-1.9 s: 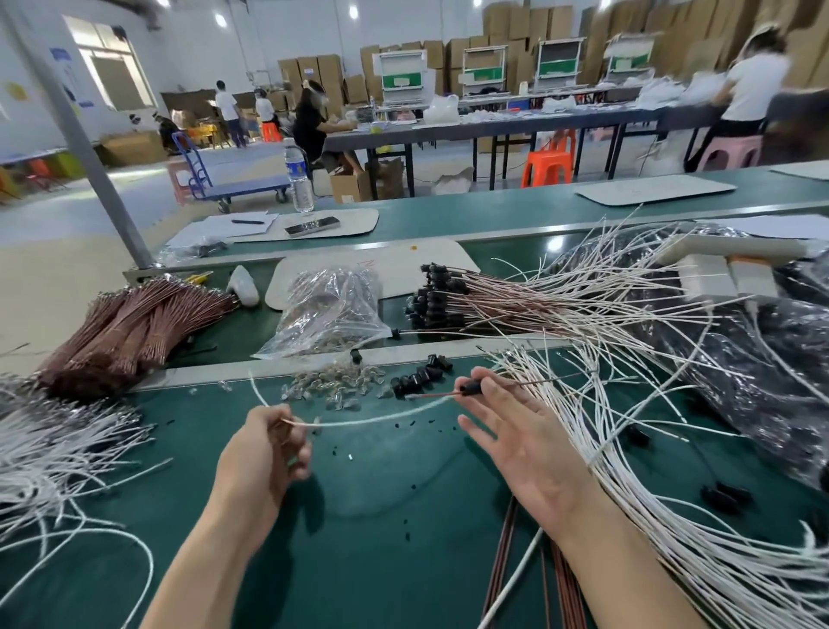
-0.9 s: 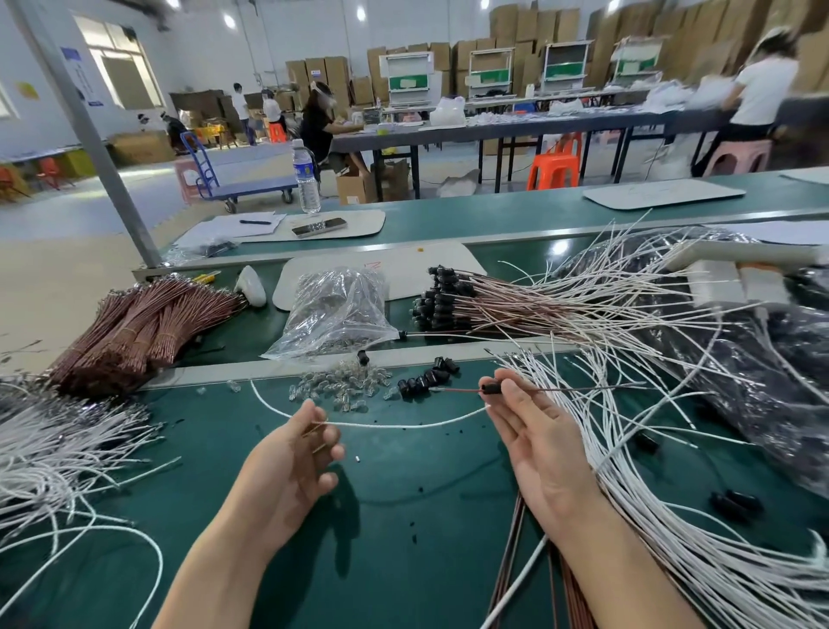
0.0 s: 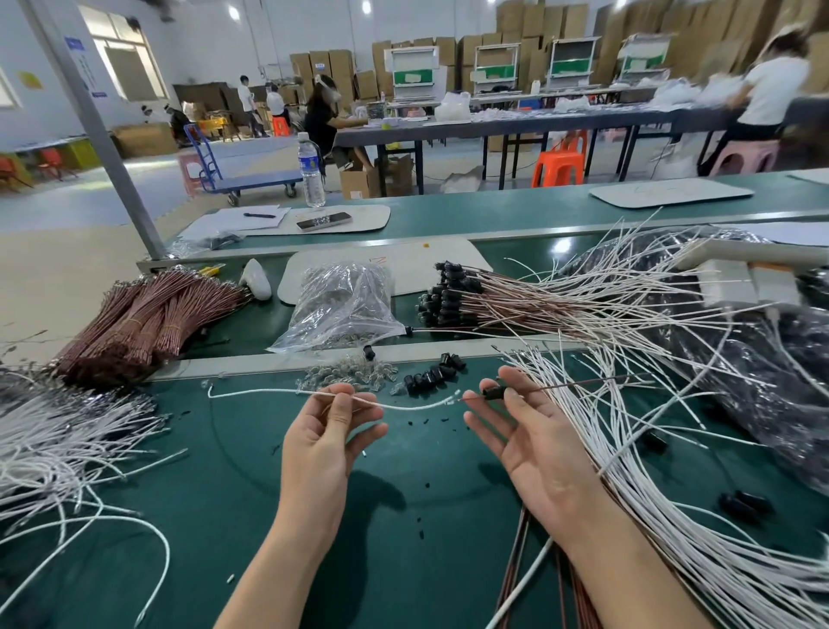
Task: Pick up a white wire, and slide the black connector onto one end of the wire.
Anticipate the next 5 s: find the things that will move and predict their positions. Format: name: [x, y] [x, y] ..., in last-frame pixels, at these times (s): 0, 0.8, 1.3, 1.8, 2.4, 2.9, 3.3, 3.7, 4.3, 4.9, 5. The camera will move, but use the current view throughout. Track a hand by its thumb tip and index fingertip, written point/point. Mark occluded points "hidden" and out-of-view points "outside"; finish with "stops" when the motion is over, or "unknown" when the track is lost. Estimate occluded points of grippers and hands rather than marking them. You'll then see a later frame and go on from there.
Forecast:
black connector: [494, 392] [476, 401] [469, 403] [458, 408] [441, 422] [434, 421] [396, 402] [353, 392] [450, 416] stops
brown wire: [547, 386] [532, 388] [529, 390] [517, 395] [508, 399] [510, 406] [468, 401] [437, 376] [530, 415] stops
white wire: [330, 394] [335, 395] [327, 403] [323, 411] [333, 436] [335, 428] [407, 397] [443, 370] [505, 403] [524, 400] [523, 399]
left hand: [340, 394]/[352, 389] [351, 397]/[365, 393] [349, 399]/[359, 392] [372, 403]/[374, 399] [423, 434]/[421, 426] [422, 429]/[427, 419] [380, 409]/[388, 406] [340, 395]/[351, 396] [412, 415]/[423, 419] stops
right hand: [502, 395]/[493, 374] [485, 396]/[473, 379] [480, 402]/[466, 380] [470, 408]/[455, 385] [456, 414]/[449, 398] [451, 413]/[440, 407] [541, 370]/[529, 362] [622, 353]/[607, 353] [469, 398]/[443, 398] [462, 407]/[442, 398] [463, 408]/[443, 398]

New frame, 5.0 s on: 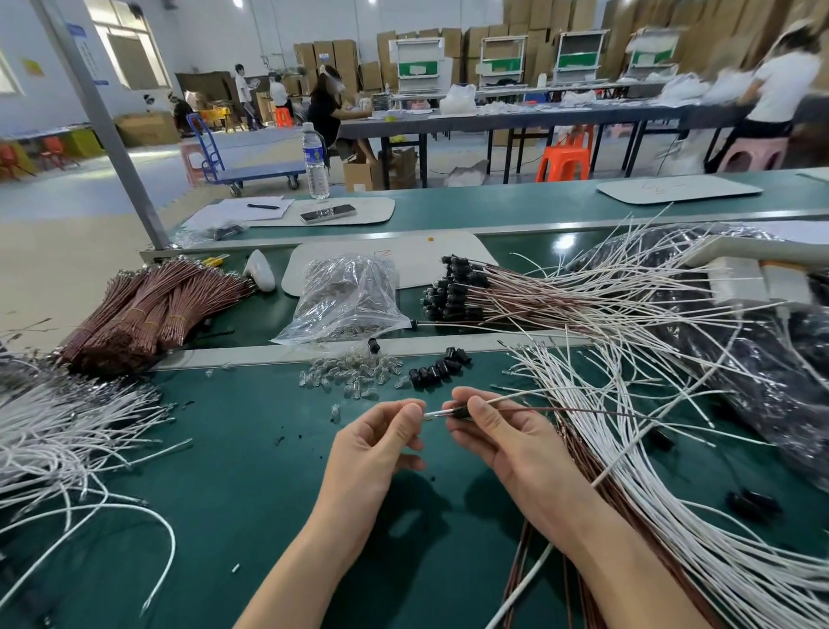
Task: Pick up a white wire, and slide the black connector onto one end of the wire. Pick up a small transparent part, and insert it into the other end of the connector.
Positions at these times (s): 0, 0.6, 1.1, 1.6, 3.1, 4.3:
black connector: [461, 411] [470, 423] [470, 421] [467, 421] [479, 420] [494, 411]
brown wire: [544, 409] [526, 413] [528, 410] [528, 408] [528, 410] [535, 409]
white wire: [531, 393] [526, 411] [528, 409] [528, 407] [531, 408] [538, 410]
left hand: [419, 410]/[428, 407] [425, 420]/[434, 427] [425, 424]/[434, 434] [425, 427]/[433, 436] [431, 426]/[442, 437] [340, 400]/[339, 398]
right hand: [471, 402]/[451, 392] [454, 421]/[446, 402] [445, 427]/[449, 395] [444, 430]/[450, 399] [443, 427]/[438, 412] [459, 413]/[448, 413]

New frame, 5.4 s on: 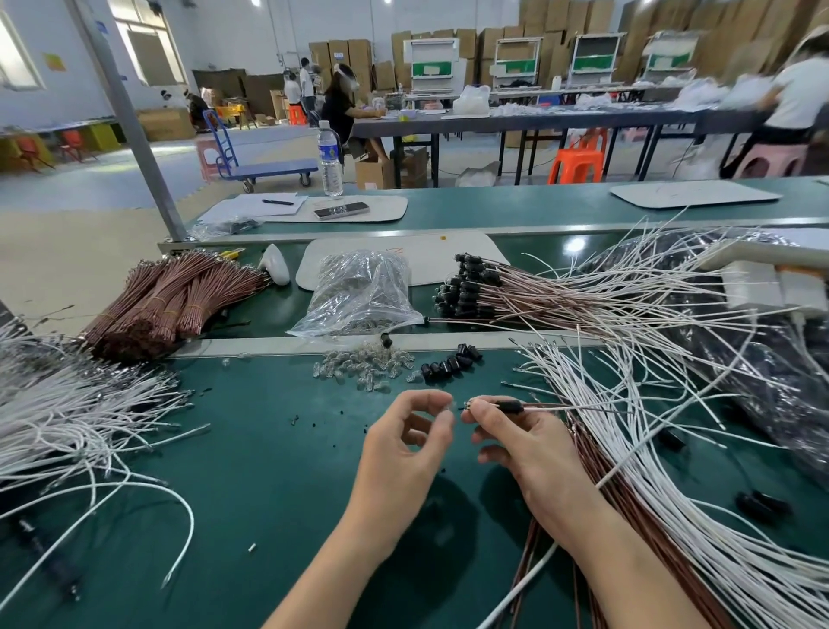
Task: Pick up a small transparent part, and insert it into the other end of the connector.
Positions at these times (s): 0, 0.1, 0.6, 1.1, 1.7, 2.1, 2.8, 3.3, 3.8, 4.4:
black connector: [510, 406] [509, 406] [508, 410] [506, 410] [506, 410] [507, 410] [501, 415] [503, 413] [496, 410] [477, 402]
brown wire: [551, 405] [550, 406] [551, 406] [551, 406] [552, 406] [547, 407] [546, 408] [546, 410] [543, 409] [534, 393]
white wire: [554, 410] [553, 408] [555, 410] [555, 410] [556, 409] [551, 409] [550, 413] [550, 412] [540, 404] [534, 392]
left hand: [449, 414]/[453, 406] [449, 416]/[456, 406] [454, 421]/[461, 408] [445, 422]/[460, 407] [443, 420]/[459, 404] [446, 418]/[456, 400] [433, 422]/[447, 402] [451, 424]/[456, 397] [450, 428]/[459, 412] [444, 421]/[446, 409]
right hand: [470, 401]/[463, 399] [473, 402]/[462, 401] [475, 407]/[460, 405] [473, 411]/[460, 409] [475, 412]/[459, 413] [475, 408]/[459, 410] [464, 414]/[453, 414] [472, 417]/[453, 417] [465, 409]/[448, 407] [491, 393]/[463, 394]

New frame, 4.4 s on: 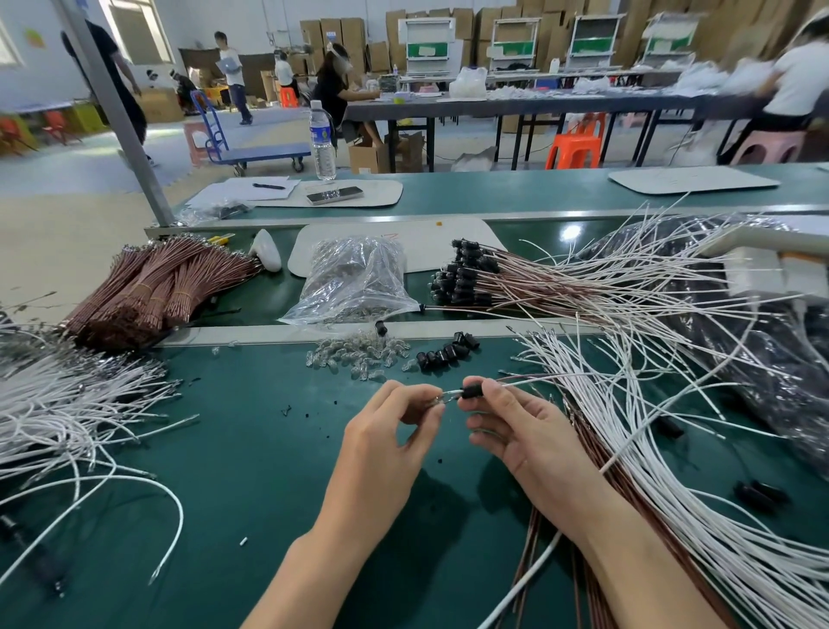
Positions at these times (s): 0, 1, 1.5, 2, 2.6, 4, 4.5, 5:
black connector: [473, 390] [465, 405] [461, 409] [456, 410] [432, 405] hidden hidden hidden
brown wire: [531, 381] [534, 396] [535, 394] [535, 398] [523, 394] [338, 173] hidden hidden
white wire: [531, 380] [531, 390] [530, 386] [527, 388] [526, 393] [361, 153] hidden hidden
left hand: [438, 410]/[441, 398] [447, 419]/[456, 397] [448, 426]/[455, 409] [450, 421]/[459, 402] [455, 405]/[426, 430] unknown
right hand: [487, 381]/[458, 383] [477, 384]/[448, 397] [469, 397]/[447, 402] [463, 398]/[442, 401] [459, 400]/[456, 400] [497, 199]/[478, 200] [579, 303]/[580, 288] [640, 277]/[623, 267]

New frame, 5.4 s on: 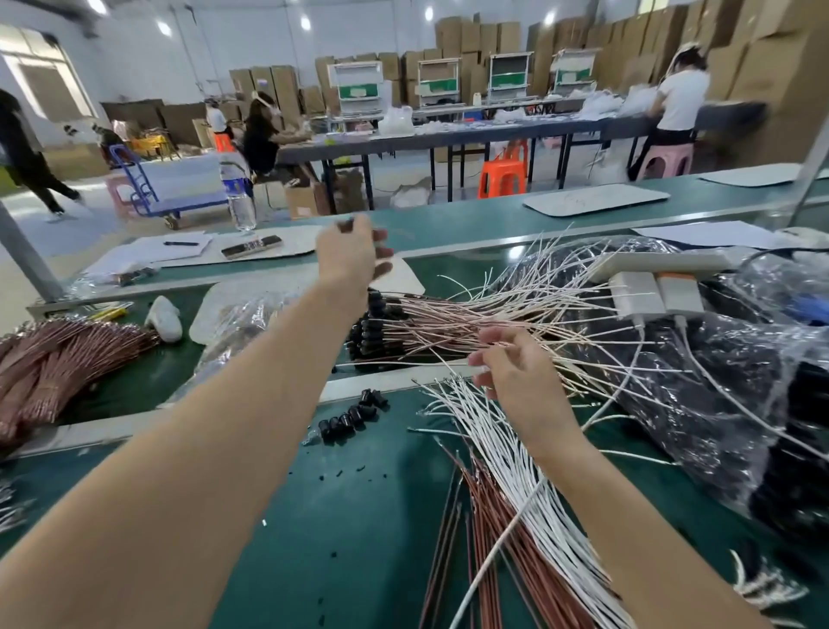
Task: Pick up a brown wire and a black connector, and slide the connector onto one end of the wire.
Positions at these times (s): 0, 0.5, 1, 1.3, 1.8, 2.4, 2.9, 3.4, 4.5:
black connector: [345, 226] [343, 375] stops
brown wire: hidden hidden [451, 456] [333, 399] [172, 460] [239, 454] [253, 461] [316, 448] [514, 424]
black connector: hidden hidden hidden hidden [348, 420] [379, 425] [371, 436] [364, 434] [512, 390]
left hand: [365, 221]/[375, 228] [455, 444]/[431, 480] [420, 390]/[429, 403] [230, 352]/[251, 360] [191, 445]/[213, 437] [249, 445]/[275, 440] [273, 454]/[299, 448] [259, 448]/[277, 443] [398, 482]/[402, 491]
right hand: [486, 346]/[476, 337] [493, 386]/[481, 379] [446, 416]/[437, 397] [399, 436]/[385, 441] [340, 412]/[336, 393] [381, 431]/[390, 413] [377, 447]/[382, 418] [367, 450]/[369, 421] [509, 394]/[517, 374]

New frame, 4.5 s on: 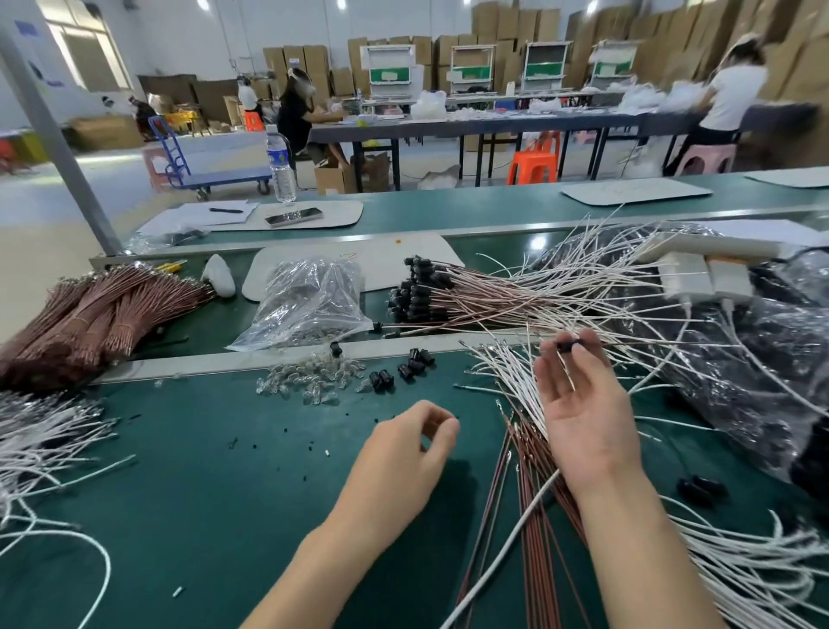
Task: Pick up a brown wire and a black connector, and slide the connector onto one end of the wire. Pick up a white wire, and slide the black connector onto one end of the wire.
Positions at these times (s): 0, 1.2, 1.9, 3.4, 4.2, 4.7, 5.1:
brown wire: [567, 376] [574, 373] [509, 386] [508, 381] [437, 392] [432, 388] [430, 395]
black connector: [567, 345] [569, 348] [511, 362] [501, 360] [485, 367] [478, 374] [450, 386]
white wire: hidden [458, 352] [287, 427] [335, 435] [327, 440] [311, 449] [315, 455]
left hand: [455, 420]/[458, 430] [388, 308]/[389, 303] [344, 427]/[343, 403] [426, 410]/[427, 414] [420, 406]/[423, 410] [413, 398]/[413, 410] [422, 404]/[420, 414]
right hand: [564, 349]/[574, 330] [570, 348]/[578, 333] [508, 362]/[507, 346] [501, 365]/[497, 341] [486, 373]/[478, 354] [483, 378]/[472, 360] [454, 392]/[441, 370]

